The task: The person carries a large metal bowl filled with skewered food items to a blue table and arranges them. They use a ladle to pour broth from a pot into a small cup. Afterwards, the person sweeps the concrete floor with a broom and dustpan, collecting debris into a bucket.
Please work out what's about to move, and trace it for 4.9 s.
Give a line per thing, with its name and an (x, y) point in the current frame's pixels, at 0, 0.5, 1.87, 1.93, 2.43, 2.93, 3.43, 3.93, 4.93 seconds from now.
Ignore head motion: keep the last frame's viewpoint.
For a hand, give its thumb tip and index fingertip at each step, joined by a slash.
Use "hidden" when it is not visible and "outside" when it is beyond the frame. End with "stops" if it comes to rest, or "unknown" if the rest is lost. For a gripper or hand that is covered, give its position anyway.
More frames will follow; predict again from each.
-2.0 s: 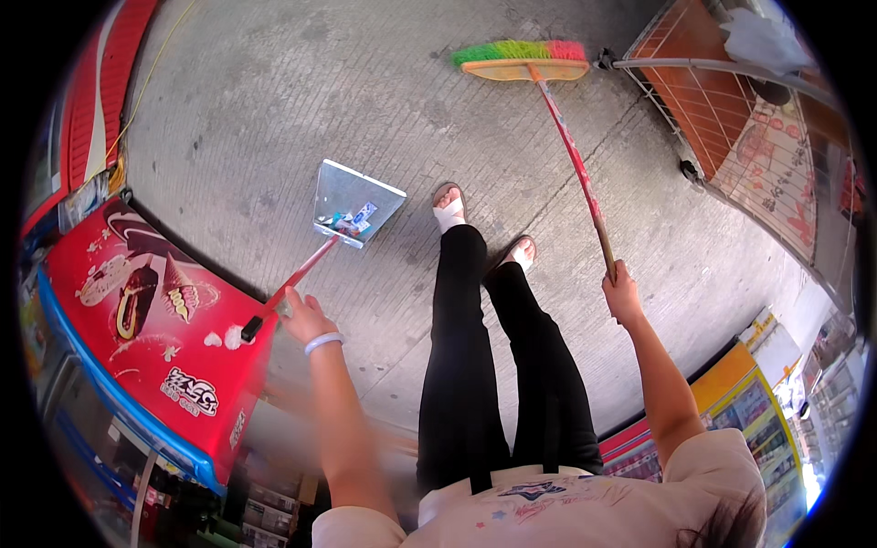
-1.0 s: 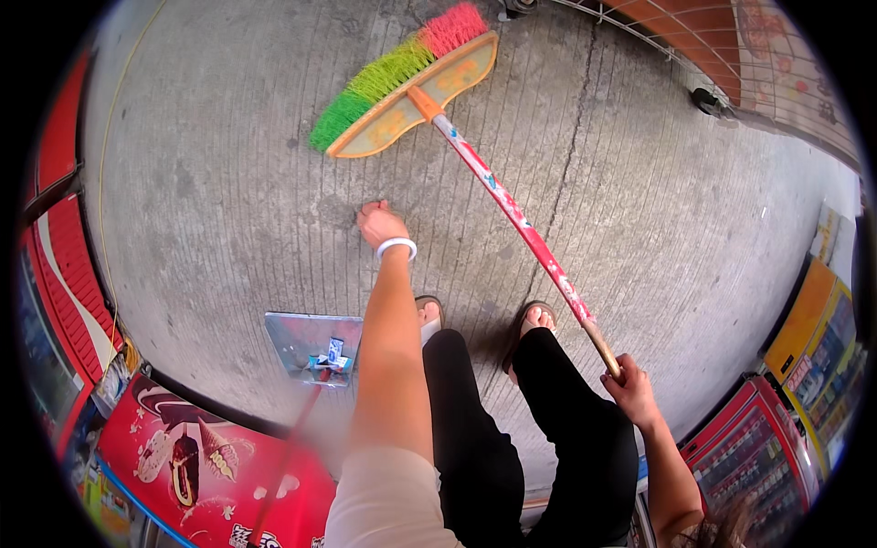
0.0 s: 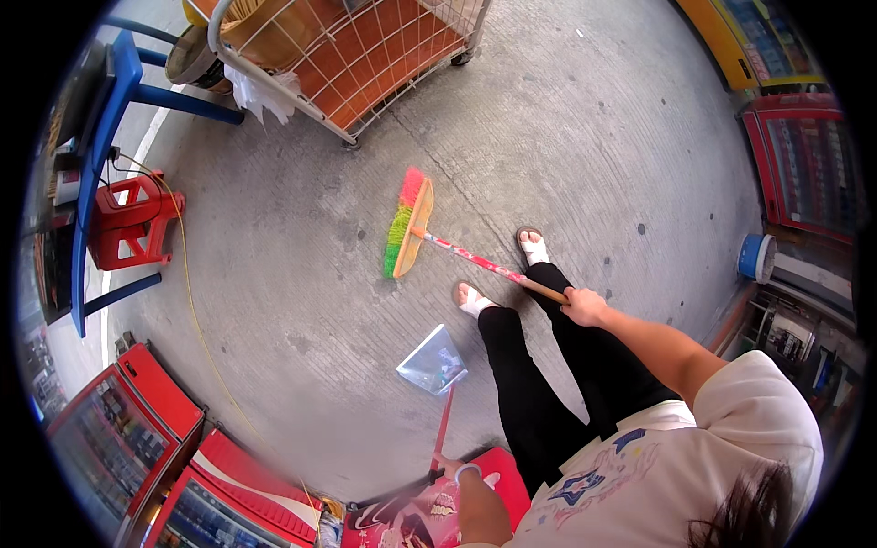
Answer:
broom with multicolored bristles: (412, 227) (564, 147) (721, 116) (717, 89) outside outside (711, 4) outside (724, 6)
metal dustpan with red handle: (434, 363) (435, 356) (576, 88) (580, 86) outside outside hidden hidden hidden
left hand: (430, 450)/(454, 461) (414, 445)/(423, 447) (576, 29)/(560, 43) (582, 16)/(566, 29) outside unknown
right hand: (564, 309)/(570, 300) (632, 288)/(632, 290) (708, 132)/(715, 135) (711, 110)/(718, 114) (721, 32)/(727, 36) (723, 24)/(730, 26) (716, 14)/(720, 15) (715, 1)/(719, 2) outside

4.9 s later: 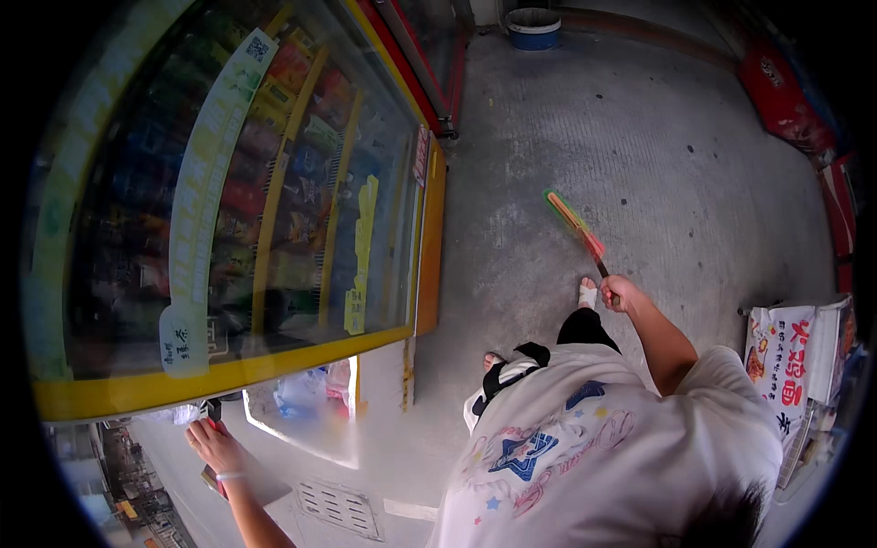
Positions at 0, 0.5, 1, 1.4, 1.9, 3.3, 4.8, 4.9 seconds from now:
broom with multicolored bristles: (575, 225) (605, 150) (607, 89) (647, 55) (643, 31) outside (499, 46) (500, 52)
metal dustpan with red handle: (254, 482) (332, 381) (520, 172) (520, 48) (554, 41) (548, 32) (506, 73) (506, 74)
left hand: (214, 425)/(207, 422) (357, 428)/(352, 432) (488, 158)/(483, 155) (491, 36)/(487, 44) (512, 29)/(511, 37) (534, 32)/(533, 34) (499, 80)/(501, 86) (498, 82)/(500, 87)
right hand: (601, 284)/(606, 286) (643, 215)/(645, 216) (650, 140)/(652, 141) (655, 92)/(656, 93) (640, 51)/(639, 50) (619, 19)/(620, 20) (578, 63)/(574, 62) (576, 65)/(572, 64)

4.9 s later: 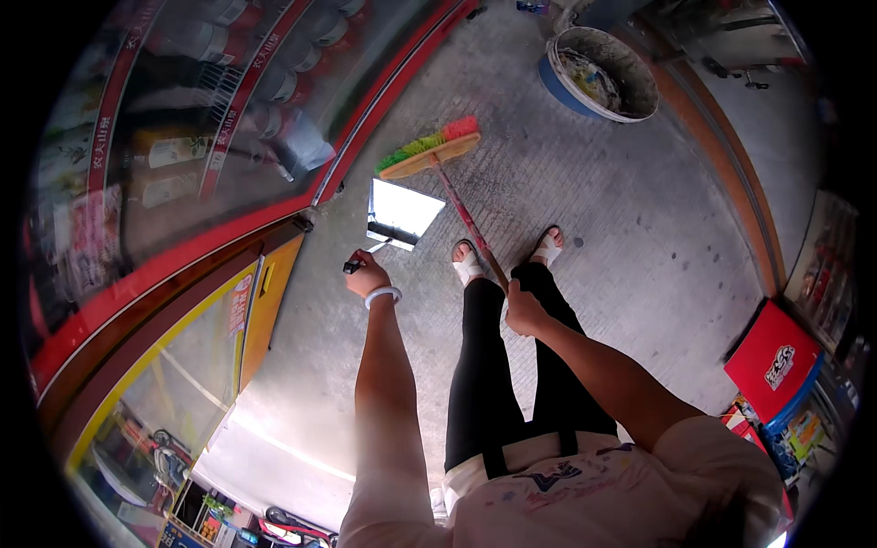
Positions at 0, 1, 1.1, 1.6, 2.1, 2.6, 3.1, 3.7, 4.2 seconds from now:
broom with multicolored bristles: (432, 152) (661, 280) (665, 278) (679, 252) (669, 118) (623, 29) (602, 1) outside outside
metal dustpan with red handle: (401, 215) (579, 22) (597, 41) (609, 45) (499, 50) (506, 43) (517, 25) (509, 17) (505, 20)
left hand: (360, 249)/(362, 252) (687, 214)/(687, 214) (668, 219)/(668, 217) (682, 193)/(682, 188) (623, 23)/(619, 18) outside outside outside (487, 17)/(498, 28)
right hand: (511, 309)/(514, 293) (605, 361)/(607, 361) (609, 362)/(611, 363) (634, 367)/(637, 364) (705, 258)/(706, 253) (702, 152)/(700, 140) (674, 95)/(675, 81) outside outside

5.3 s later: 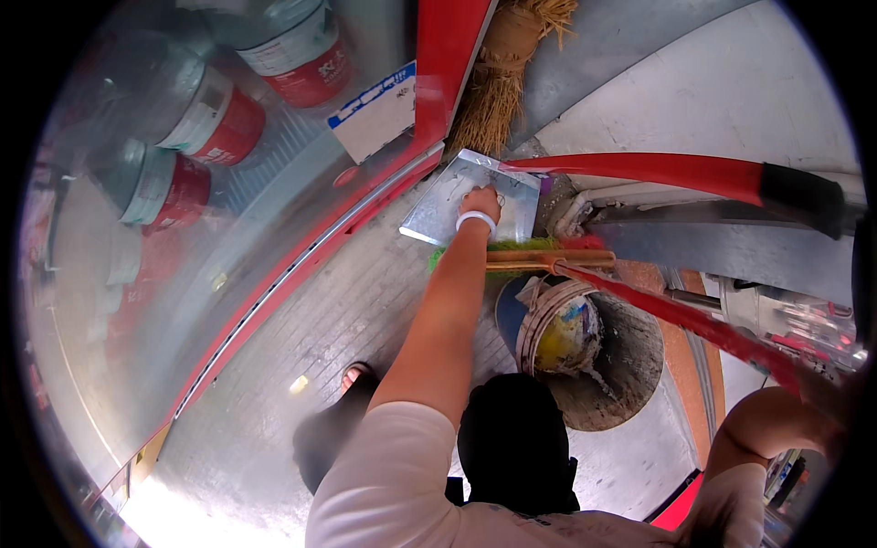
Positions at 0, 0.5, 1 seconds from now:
left hand: (496, 201)/(492, 194) (501, 198)/(496, 189) (428, 213)/(422, 205)

